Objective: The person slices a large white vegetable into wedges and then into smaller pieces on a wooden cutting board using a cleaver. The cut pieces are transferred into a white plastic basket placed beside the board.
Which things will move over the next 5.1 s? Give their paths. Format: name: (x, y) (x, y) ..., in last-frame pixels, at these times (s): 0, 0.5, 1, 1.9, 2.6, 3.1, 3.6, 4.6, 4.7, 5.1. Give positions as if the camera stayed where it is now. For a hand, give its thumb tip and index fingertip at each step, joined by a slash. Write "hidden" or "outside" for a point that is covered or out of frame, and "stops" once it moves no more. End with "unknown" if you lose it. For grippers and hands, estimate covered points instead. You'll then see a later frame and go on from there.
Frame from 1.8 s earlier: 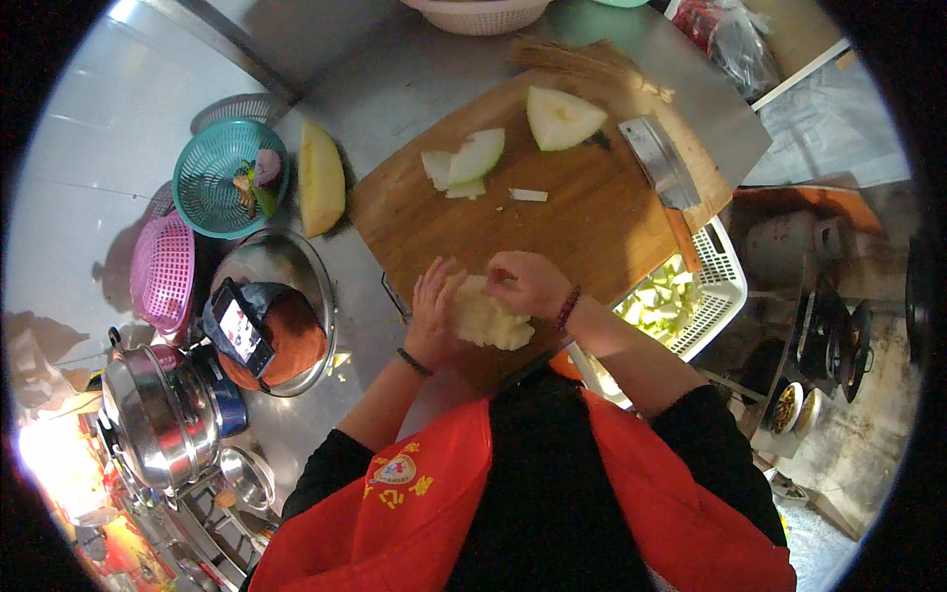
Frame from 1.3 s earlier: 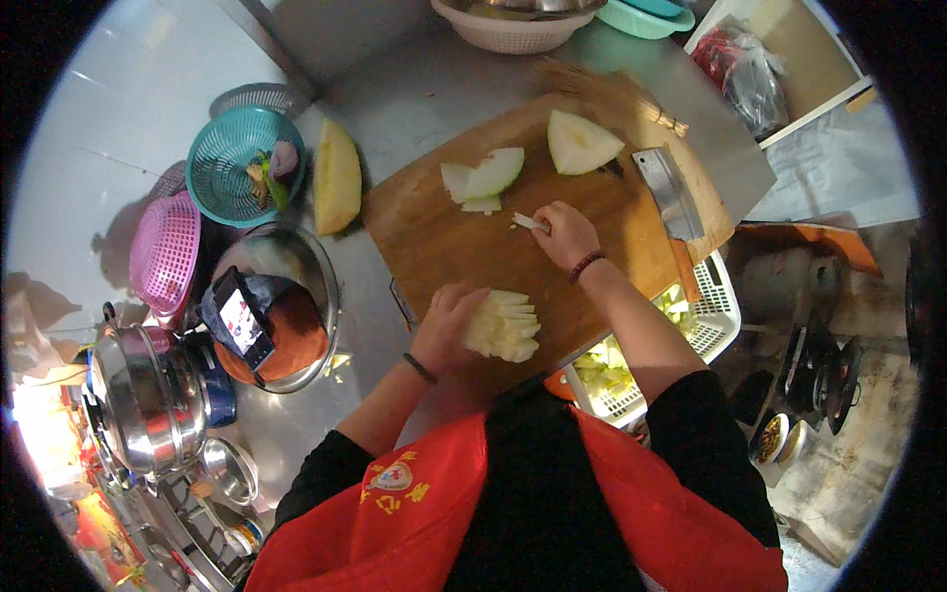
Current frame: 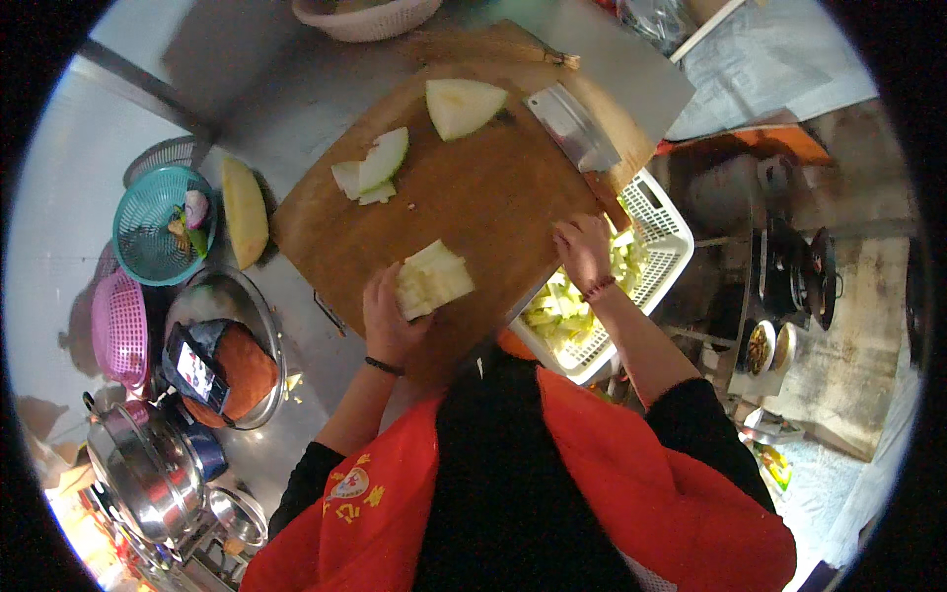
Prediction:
steel cleaver with wooden handle: (574, 130) (576, 133) (479, 243) (426, 225) (422, 243) (413, 270) (407, 279) (549, 221) (539, 229) (473, 243)
bunch of white melon strips: (432, 280) (449, 245) (445, 247) (452, 248) (446, 255) (439, 250) (442, 244) (444, 239) stops
left hand: (428, 308)/(398, 264) (445, 278)/(407, 235) (442, 283)/(399, 248) (443, 292)/(408, 257) (440, 297)/(405, 266) (428, 303)/(404, 279) (430, 303)/(409, 277) (462, 284)/(402, 219) (461, 280)/(402, 211) (466, 278)/(429, 220)
right hand: (558, 236)/(558, 226) (589, 200)/(597, 172) (553, 316)/(552, 268) (492, 278)/(498, 259) (484, 292)/(491, 272) (500, 324)/(500, 302) (493, 332)/(502, 316) (576, 267)/(573, 276) (564, 270)/(563, 279) (487, 295)/(495, 299)

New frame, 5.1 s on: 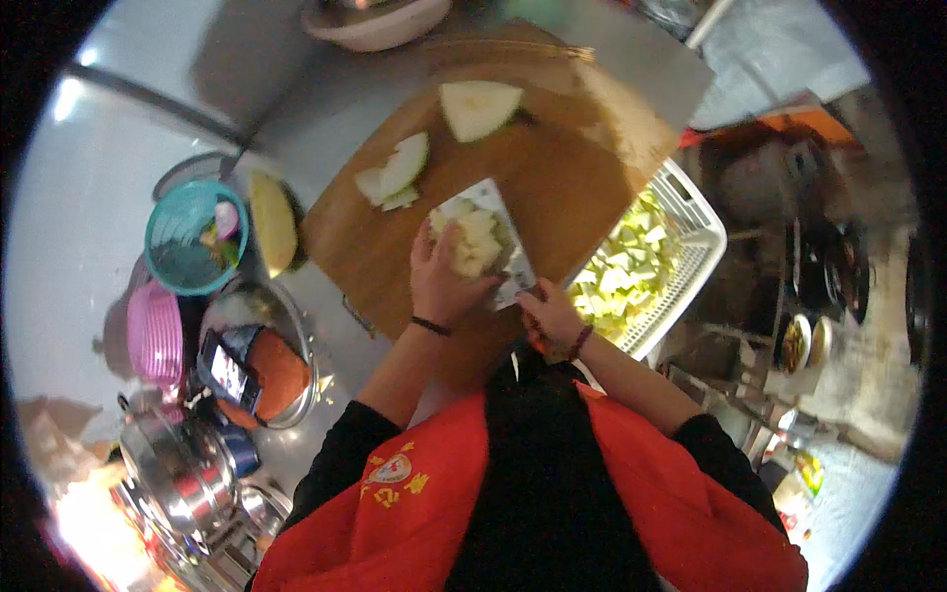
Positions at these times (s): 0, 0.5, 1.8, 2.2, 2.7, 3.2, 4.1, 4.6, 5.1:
steel cleaver with wooden handle: (496, 244) (589, 270) (627, 340) (621, 341) (631, 342) (642, 318) (617, 268) (529, 258) (522, 234)
bunch of white melon strips: (471, 240) (582, 248) hidden hidden hidden hidden hidden hidden hidden
small green-edged melon piece: hidden hidden hidden hidden (603, 236) (589, 239) (528, 256) stops
left hand: (491, 279)/(452, 223) (587, 290)/(578, 233) (594, 235)/(590, 223) (592, 237)/(578, 226) (596, 248)/(586, 240) (582, 256)/(581, 249) (523, 275)/(512, 253) (525, 277)/(519, 265) (521, 275)/(521, 264)
right hand: (514, 295)/(522, 300) (592, 323)/(592, 328) (612, 394)/(616, 390) (603, 395)/(608, 391) (613, 390)/(619, 385) (626, 374)/(631, 368) (626, 343)/(635, 324) (587, 327)/(592, 307) (570, 303)/(578, 289)

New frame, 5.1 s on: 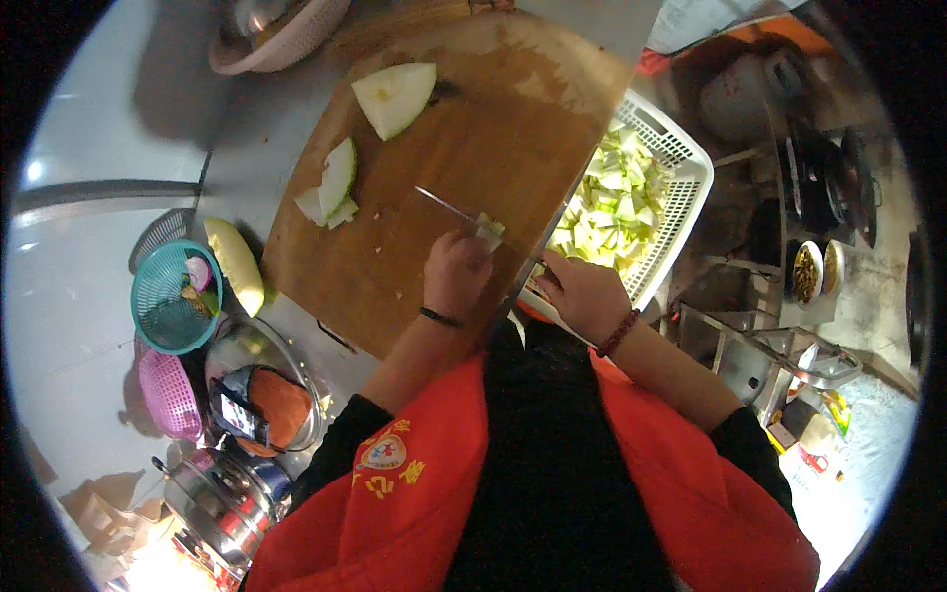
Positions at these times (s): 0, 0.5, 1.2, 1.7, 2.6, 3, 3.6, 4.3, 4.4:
steel cleaver with wooden handle: (471, 221) (470, 233) (521, 251) (516, 238) (625, 201) (611, 210) (586, 216) (507, 221) (499, 224)
stack of green-edged melon slices: (331, 185) (331, 185) (331, 185) (331, 185) (337, 175) (338, 194) (348, 213) (431, 238) (430, 241)
left hand: (485, 258)/(482, 247) (425, 209)/(463, 203) (386, 411)/(389, 405) (410, 445)/(410, 438) (368, 183)/(337, 167) (320, 201)/(316, 180) (339, 222)/(332, 180) (430, 259)/(410, 237) (427, 264)/(407, 242)
right hand: (537, 285)/(546, 265) (540, 319)/(542, 294) (572, 337)/(573, 309) (573, 313)/(576, 288) (641, 268)/(640, 258) (632, 281)/(632, 277) (610, 289)/(611, 276) (563, 290)/(567, 264) (555, 291)/(559, 264)

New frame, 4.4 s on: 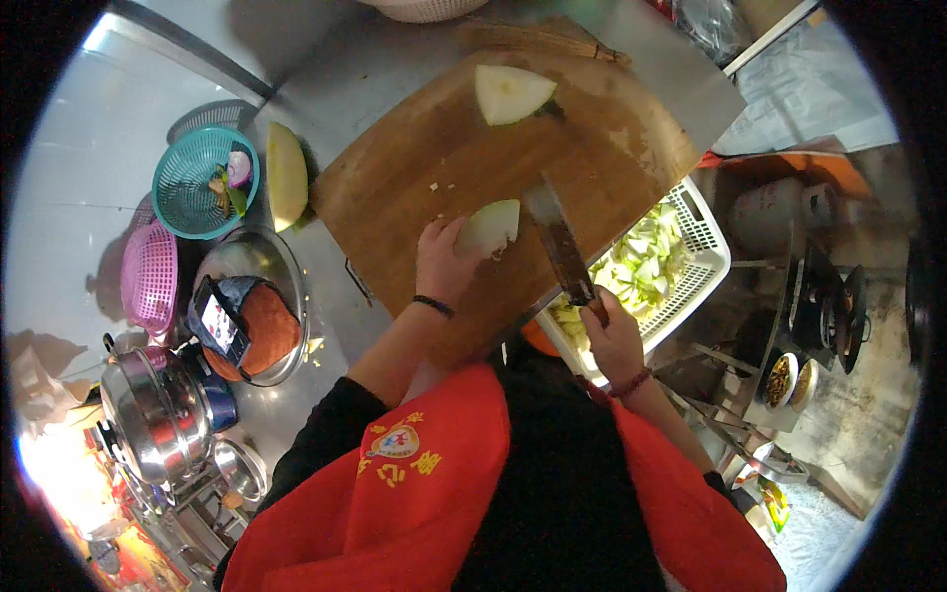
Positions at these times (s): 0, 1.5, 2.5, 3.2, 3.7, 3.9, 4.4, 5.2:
steel cleaver with wooden handle: (556, 237) (619, 248) (681, 303) (687, 321) (690, 332) (688, 329) (675, 335) (643, 278)
large white melon wedge: (511, 93) (511, 93) (511, 93) (511, 93) (511, 93) (511, 93) (503, 96) (469, 189)
left hand: (475, 249)/(465, 222) (490, 252)/(493, 194) (462, 261)/(472, 221) (572, 300)/(583, 271) (530, 311)/(532, 307) (593, 310)/(603, 298) (498, 95)/(499, 66) (456, 198)/(434, 185)
right hand: (584, 311)/(593, 290) (624, 317)/(622, 318) (669, 358)/(667, 358) (666, 373)/(665, 378) (668, 381)/(667, 384) (670, 376)/(669, 379) (657, 385)/(659, 383) (640, 350)/(645, 335)

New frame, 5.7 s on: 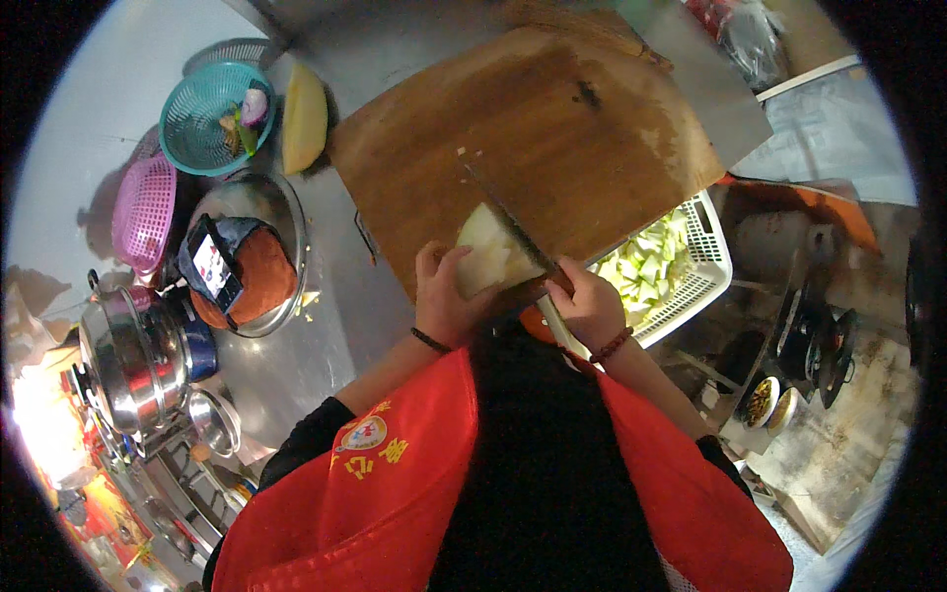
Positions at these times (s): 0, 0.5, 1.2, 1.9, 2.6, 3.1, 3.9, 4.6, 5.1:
steel cleaver with wooden handle: (507, 219) (502, 236) (491, 235) (509, 215) (466, 211) (495, 194) (483, 190) (492, 214) (485, 190)
large white melon wedge: (494, 253) (505, 247) (504, 244) (502, 236) (492, 238) (490, 227) stops
left hand: (488, 284)/(465, 250) (508, 279)/(499, 243) (505, 278)/(497, 243) (510, 273)/(495, 240) (513, 269)/(493, 236) (509, 257)/(485, 228) (503, 262)/(482, 230) (497, 263)/(484, 243) (495, 265)/(479, 238)
right hand: (551, 283)/(556, 262) (564, 317)/(571, 292) (555, 308)/(561, 289) (567, 286)/(579, 275) (529, 262)/(542, 253) (567, 265)/(581, 254) (534, 244)/(546, 232) (554, 282)/(567, 272) (535, 250)/(548, 239)

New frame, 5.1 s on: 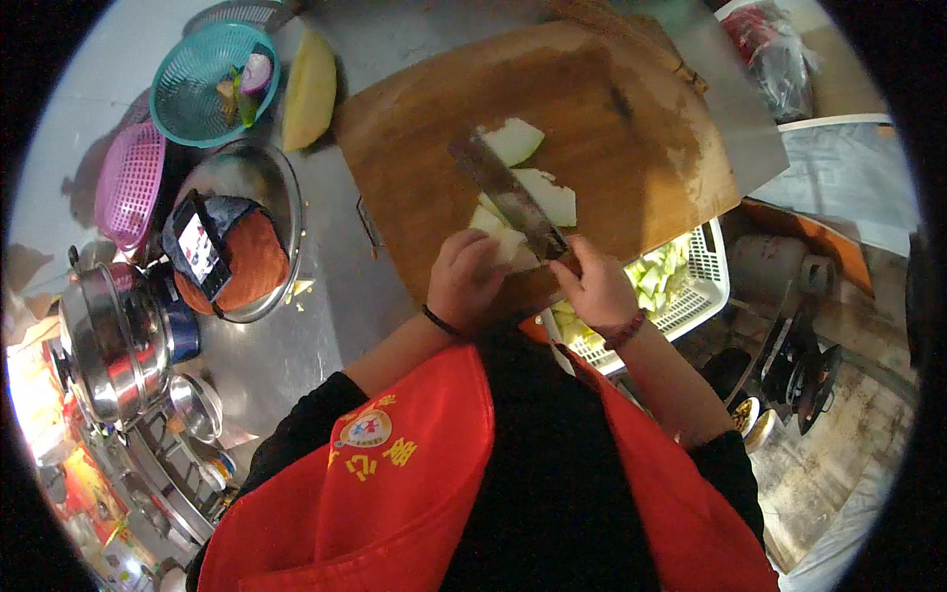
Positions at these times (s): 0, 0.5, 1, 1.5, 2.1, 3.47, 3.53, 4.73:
steel cleaver with wooden handle: (506, 192) (504, 228) (485, 229) (503, 197) (490, 238) (492, 222) (492, 220) (468, 231)
large white melon wedge: (500, 237) (497, 244) (498, 248) (491, 248) (489, 250) (457, 235) stops
left hand: (505, 270)/(492, 241) (500, 271)/(487, 253) (497, 275)/(484, 255) (489, 274)/(478, 257) (483, 273)/(476, 259) (447, 276)/(440, 252) (447, 277)/(443, 256) (449, 270)/(446, 258)
right hand: (552, 263)/(565, 252) (569, 305)/(584, 298) (557, 293)/(567, 282) (554, 270)/(562, 251) (560, 305)/(570, 291) (556, 298)/(562, 277) (554, 298)/(561, 278) (520, 298)/(534, 289)

